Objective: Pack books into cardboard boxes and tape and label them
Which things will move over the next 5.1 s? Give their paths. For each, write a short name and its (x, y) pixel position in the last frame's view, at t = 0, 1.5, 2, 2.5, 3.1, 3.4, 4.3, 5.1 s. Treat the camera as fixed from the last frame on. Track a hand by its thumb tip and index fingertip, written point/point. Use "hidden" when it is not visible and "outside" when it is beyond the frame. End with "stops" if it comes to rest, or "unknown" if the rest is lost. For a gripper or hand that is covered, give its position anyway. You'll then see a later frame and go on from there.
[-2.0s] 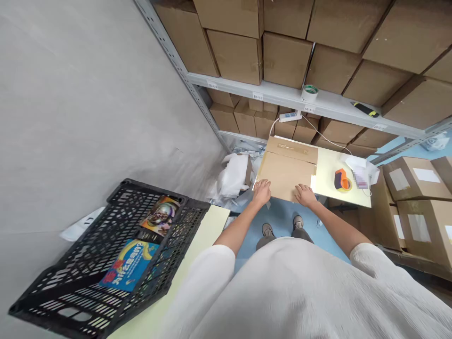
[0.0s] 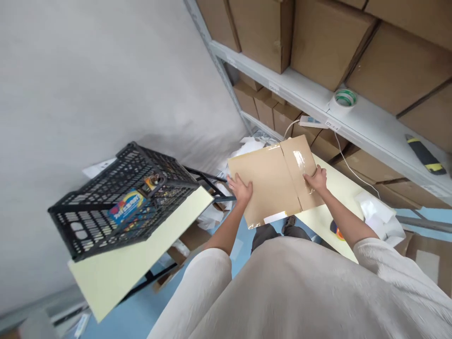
brown cardboard box: (274, 181) (316, 172) (320, 180) (332, 198) (333, 200) (333, 202) (325, 198) (334, 197)
right hand: (304, 175)/(317, 165) (379, 214)/(383, 204) (385, 218)/(375, 200) (398, 215)/(388, 193) (363, 212)/(404, 196) (384, 215)/(396, 199) (358, 212)/(365, 200) (374, 222)/(376, 212)

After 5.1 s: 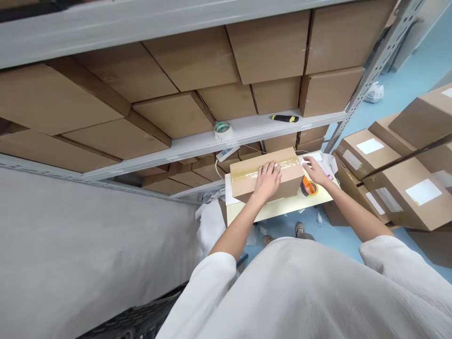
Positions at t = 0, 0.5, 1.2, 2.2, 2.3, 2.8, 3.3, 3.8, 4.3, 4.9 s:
orange and blue tape dispenser: (309, 187) (310, 185) (312, 181) (274, 156) (274, 155) (272, 154) (270, 157) stops
left hand: (281, 174)/(283, 163) (282, 173)/(281, 164) (277, 173)/(279, 164) (263, 169)/(256, 153) (263, 169)/(256, 153) (251, 157)/(249, 155) (258, 150)/(250, 151) (255, 151)/(247, 153) (257, 161)/(247, 154) (259, 164)/(251, 158)

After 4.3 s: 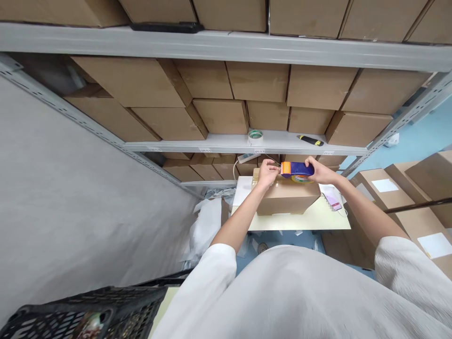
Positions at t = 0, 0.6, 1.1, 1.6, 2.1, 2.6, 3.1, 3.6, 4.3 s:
orange and blue tape dispenser: (297, 170) (297, 171) (297, 172) (292, 172) (288, 172) (284, 173) (284, 172) (283, 173) (287, 176)
right hand: (304, 180)/(309, 167) (303, 180)/(308, 168) (305, 180)/(308, 168) (302, 181)/(304, 168) (298, 180)/(299, 167) (292, 180)/(295, 167) (291, 180)/(294, 167) (289, 181)/(292, 168) (293, 183)/(290, 174)

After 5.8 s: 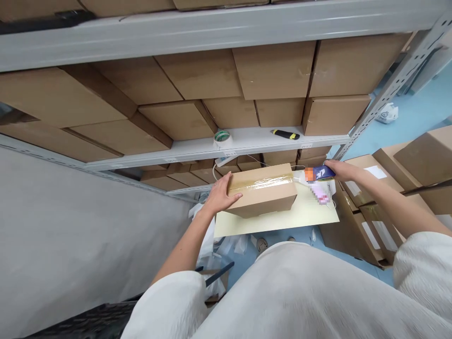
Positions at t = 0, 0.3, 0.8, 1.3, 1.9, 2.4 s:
orange and blue tape dispenser: (319, 173) (308, 177) (302, 186) (306, 195) (309, 204) (308, 207)
right hand: (327, 178)/(326, 172) (321, 179)/(314, 173) (309, 185)/(304, 178) unknown

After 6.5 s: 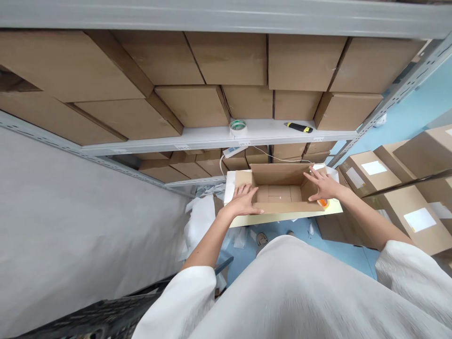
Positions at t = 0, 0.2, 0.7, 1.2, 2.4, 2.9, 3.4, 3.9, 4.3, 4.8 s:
brown cardboard box: (280, 190) (281, 189) (280, 186) (285, 186) (289, 187) (288, 186) (283, 186) stops
white foam-wrapped book: (230, 186) (230, 186) (230, 186) (230, 186) (238, 185) (230, 183) (217, 158) (283, 184) (283, 189) (283, 189)
left hand: (261, 212)/(259, 191) (262, 219)/(260, 189) (263, 216)/(258, 185) (227, 183)/(229, 177) (232, 197)/(227, 192) (222, 193)/(216, 191) (198, 183)/(185, 177) (266, 180)/(269, 175) (257, 173)/(257, 168) (262, 201)/(260, 186)
right hand: (308, 198)/(303, 174) (306, 197)/(300, 169) (307, 197)/(299, 167) (309, 199)/(301, 170) (312, 201)/(302, 171) (309, 200)/(301, 171) (306, 199)/(299, 170) (304, 198)/(303, 165) (312, 180)/(309, 167) (316, 173)/(309, 173)

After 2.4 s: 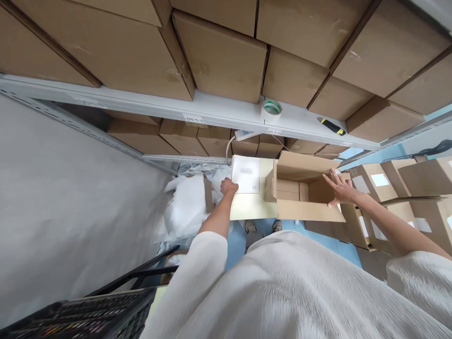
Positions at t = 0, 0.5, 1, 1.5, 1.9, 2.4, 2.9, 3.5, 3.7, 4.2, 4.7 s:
orange and blue tape dispenser: (338, 207) (338, 207) (338, 207) (338, 207) (338, 207) (338, 207) (338, 207) (338, 207) (338, 207) (338, 207) (322, 199)
white foam-wrapped book: (246, 174) (245, 173) (280, 155) (315, 188) (316, 194) (316, 194) hidden hidden hidden hidden hidden
left hand: (238, 187)/(232, 180) (235, 183)/(227, 179) (246, 180)/(229, 169) (294, 179)/(298, 175) (294, 172)/(292, 166) (296, 204)/(288, 185) (291, 181)/(283, 161) (287, 183)/(284, 173) (288, 184)/(285, 173) (303, 192)/(301, 180) (303, 192)/(300, 181)
right hand: (328, 205)/(323, 174) (326, 203)/(323, 173) (323, 202)/(321, 172) (323, 201)/(326, 168) (339, 187)/(336, 172) (347, 182)/(333, 178) (333, 179)/(336, 163) (324, 190)/(322, 180) (321, 189)/(321, 178) (332, 190)/(329, 182) (318, 205)/(319, 203)

